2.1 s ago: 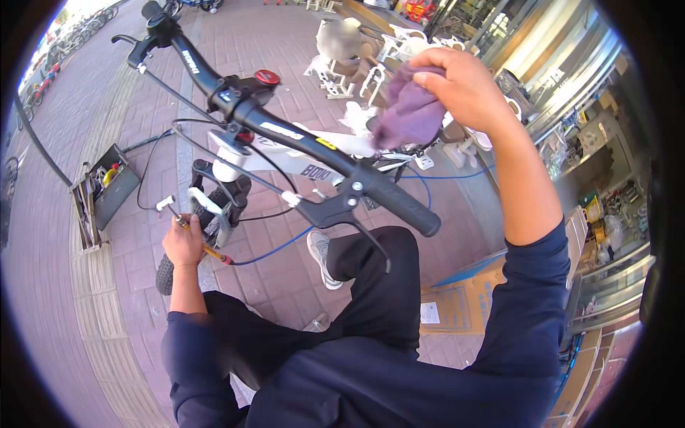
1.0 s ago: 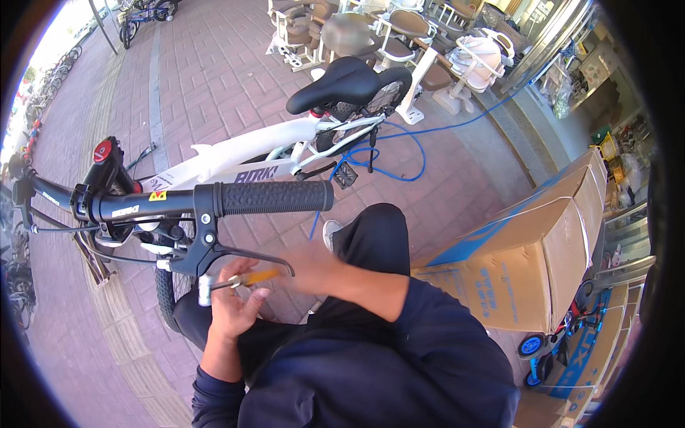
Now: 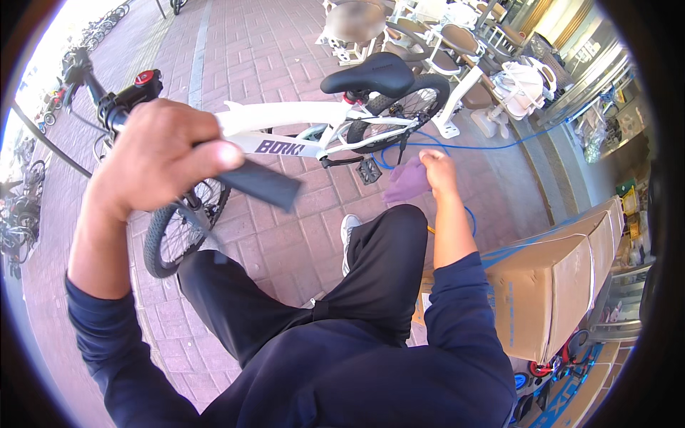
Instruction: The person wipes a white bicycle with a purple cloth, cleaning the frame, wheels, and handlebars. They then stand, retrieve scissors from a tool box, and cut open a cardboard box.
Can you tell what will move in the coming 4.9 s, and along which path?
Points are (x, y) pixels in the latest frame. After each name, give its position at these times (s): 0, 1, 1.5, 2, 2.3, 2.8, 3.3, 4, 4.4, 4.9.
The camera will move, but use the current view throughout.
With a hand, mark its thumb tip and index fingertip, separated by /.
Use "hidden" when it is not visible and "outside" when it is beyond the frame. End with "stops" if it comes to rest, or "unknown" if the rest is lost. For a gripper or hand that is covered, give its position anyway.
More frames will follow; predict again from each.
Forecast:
purple cloth: (407, 180) (315, 158) (309, 146) (276, 151) (240, 158) (207, 149) (259, 152) (227, 133) (305, 134) (329, 134)
white bicycle: (287, 134) (248, 144) hidden hidden hidden (246, 139) (238, 138) (250, 132) (247, 139) (239, 160)
left hand: (241, 153)/(200, 150) (77, 193)/(72, 208) unknown
right hand: (424, 157)/(423, 157) (318, 160)/(319, 153) (311, 156)/(308, 149) (255, 158)/(251, 138) (260, 153)/(252, 144) (219, 149)/(213, 136) (270, 151)/(264, 144) (230, 150)/(231, 137) (321, 141)/(319, 134) (345, 135)/(341, 129)

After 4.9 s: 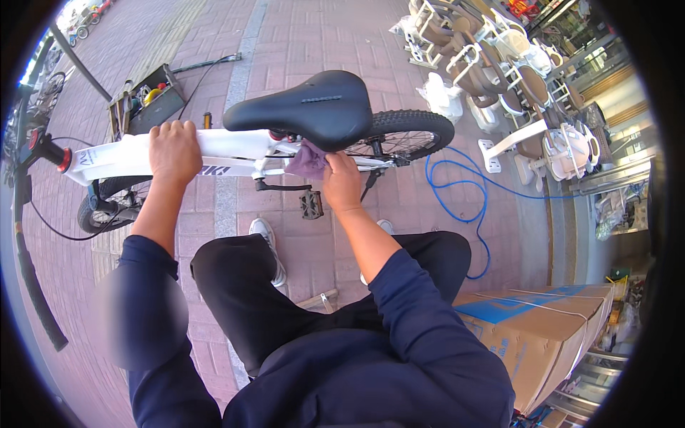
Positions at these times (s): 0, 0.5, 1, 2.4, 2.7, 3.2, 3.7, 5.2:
purple cloth: (308, 162) (412, 153) (417, 172) (301, 167) (290, 173) (361, 177) (425, 148) (472, 182)
white bicycle: (214, 155) (228, 151) (228, 154) (237, 149) (239, 148) (249, 148) (262, 150) (244, 242)
left hand: (186, 144)/(184, 134) (190, 135)/(191, 131) (188, 138)/(189, 133) (215, 130)/(216, 126) (214, 130)/(215, 126) (214, 132)/(216, 127) (254, 121)/(249, 84) (373, 222)/(351, 207)
right hand: (328, 167)/(326, 158) (414, 160)/(415, 153) (424, 163)/(423, 165) (304, 172)/(311, 163) (290, 177)/(294, 172) (381, 168)/(379, 166) (437, 141)/(438, 135) (480, 190)/(473, 186)

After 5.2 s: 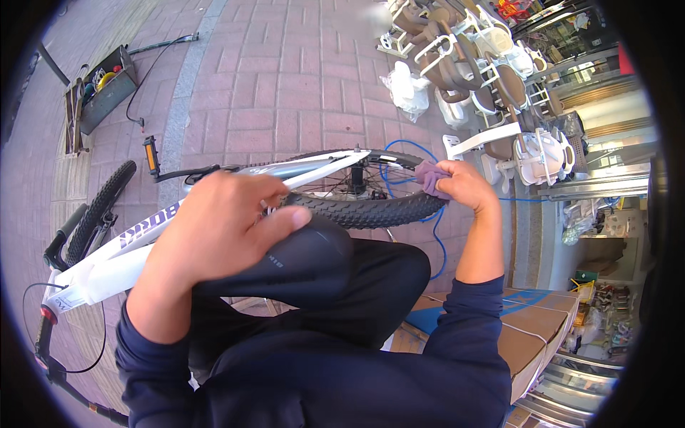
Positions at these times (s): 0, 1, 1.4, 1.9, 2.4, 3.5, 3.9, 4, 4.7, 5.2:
purple cloth: (431, 178) (417, 184) (416, 184) (414, 182) (421, 181) (419, 175) (444, 205) (430, 210) (397, 205) (400, 204)
white bicycle: (161, 246) (179, 225) (178, 228) (181, 225) (187, 228) (195, 234) (189, 237) (190, 241) (199, 234) (207, 221)
left hand: (305, 225)/(282, 205) (350, 216)/(337, 208) (354, 220)/(352, 211) (348, 219)/(342, 210) (340, 221)/(334, 216) (308, 211)/(299, 209) (348, 219)/(353, 195) (361, 224)/(364, 199) (370, 199)/(366, 183) (347, 186)/(321, 166)
right hand: (440, 187)/(432, 182) (434, 182)/(431, 175) (434, 180)/(429, 172) (436, 177)/(430, 169) (438, 175)/(433, 170) (440, 166)/(437, 161) (454, 196)/(448, 192) (434, 194)/(426, 187) (412, 195)/(407, 183) (412, 190)/(406, 180)

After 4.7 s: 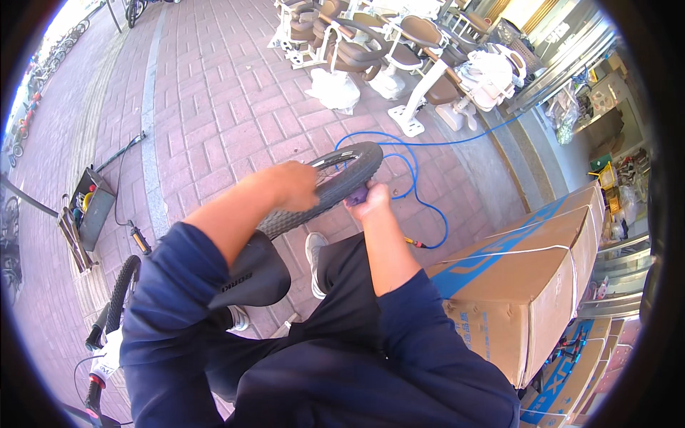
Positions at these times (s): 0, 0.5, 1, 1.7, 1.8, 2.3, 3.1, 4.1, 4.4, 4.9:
purple cloth: (358, 195) (361, 192) (361, 196) (367, 191) (372, 185) (372, 183) (320, 184) (229, 227) (186, 249) (200, 241)
white bicycle: (187, 284) (189, 271) (191, 275) (191, 277) (187, 275) (192, 275) (146, 307) (171, 301) (171, 302) (178, 303)
left hand: (307, 202)/(303, 190) (282, 200)/(261, 195) (293, 207)/(284, 210) (303, 216)/(290, 208) (263, 215)/(252, 209) (298, 216)/(287, 207) (224, 299)/(214, 267) (232, 303)/(231, 278) stops
right hand: (366, 179)/(356, 171) (365, 175)/(355, 169) (367, 179)/(355, 173) (369, 175)/(361, 168) (377, 173)/(369, 166) (378, 172)/(371, 164) (323, 182)/(327, 170) (236, 230)/(230, 228) (188, 246)/(185, 244) (204, 236)/(198, 231)

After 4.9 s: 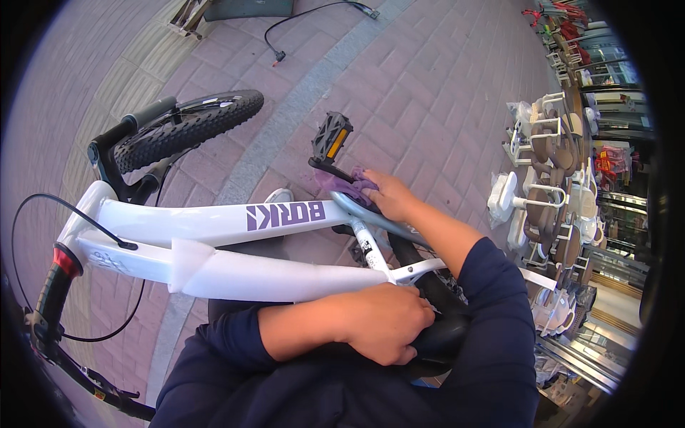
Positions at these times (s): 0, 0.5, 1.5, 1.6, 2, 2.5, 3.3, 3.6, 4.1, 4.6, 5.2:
purple cloth: (348, 185) (363, 186) (361, 221) (376, 226) (424, 231) (388, 202) (456, 251) (383, 244) (317, 200) (396, 216) (434, 357)
white bicycle: (291, 241) (289, 240) (288, 242) (287, 243) (290, 241) (304, 241) (297, 246) (282, 239) (276, 235) (274, 228) (282, 229)
left hand: (404, 351)/(413, 326) (403, 351)/(413, 326) (397, 353)/(417, 322) (398, 352)/(417, 322) (399, 352)/(415, 324) (393, 355)/(417, 325) (395, 350)/(417, 321) (401, 347)/(413, 323) (411, 341)/(417, 319) (420, 324)/(429, 297) (163, 344)/(169, 336)
right hand: (361, 191)/(356, 174) (369, 201)/(364, 184) (377, 237)/(370, 229) (389, 227)/(381, 221) (433, 237)/(430, 226) (394, 208)/(394, 204) (460, 263)/(460, 258) (390, 250)/(380, 237) (330, 224)/(316, 212) (425, 226)/(432, 214) (458, 357)/(448, 322)

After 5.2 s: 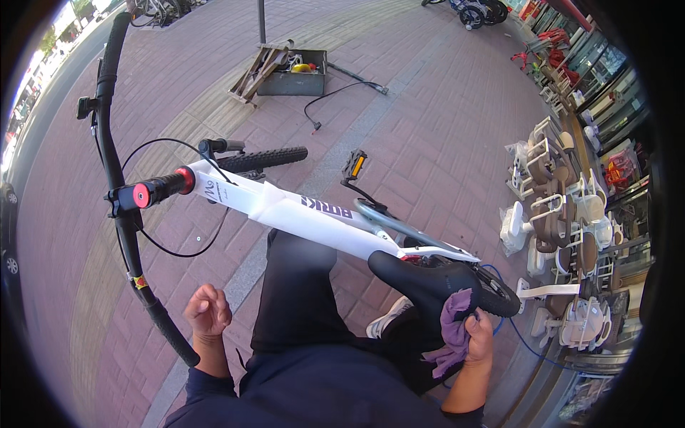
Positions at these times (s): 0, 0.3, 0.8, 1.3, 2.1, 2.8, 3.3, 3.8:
purple cloth: (453, 332) (428, 329) (447, 277) (452, 159) (469, 264) (548, 259) (477, 276) (410, 273)
white bicycle: (321, 219) (323, 220) (317, 199) (339, 116) (403, 116) (470, 139) (470, 149) (465, 161)
left hand: (204, 303)/(215, 295) (179, 335)/(186, 312) (154, 322)/(164, 305) (166, 159)/(191, 135) (522, 161)/(500, 166) (355, 209)/(352, 195) (400, 264)/(389, 244) (397, 270)/(405, 253)
right hand: (473, 320)/(460, 302) (458, 330)/(441, 305) (470, 266)/(460, 248) (470, 151)/(465, 149) (486, 246)/(530, 156) (591, 236)/(591, 217) (497, 253)/(493, 250) (434, 252)/(436, 245)

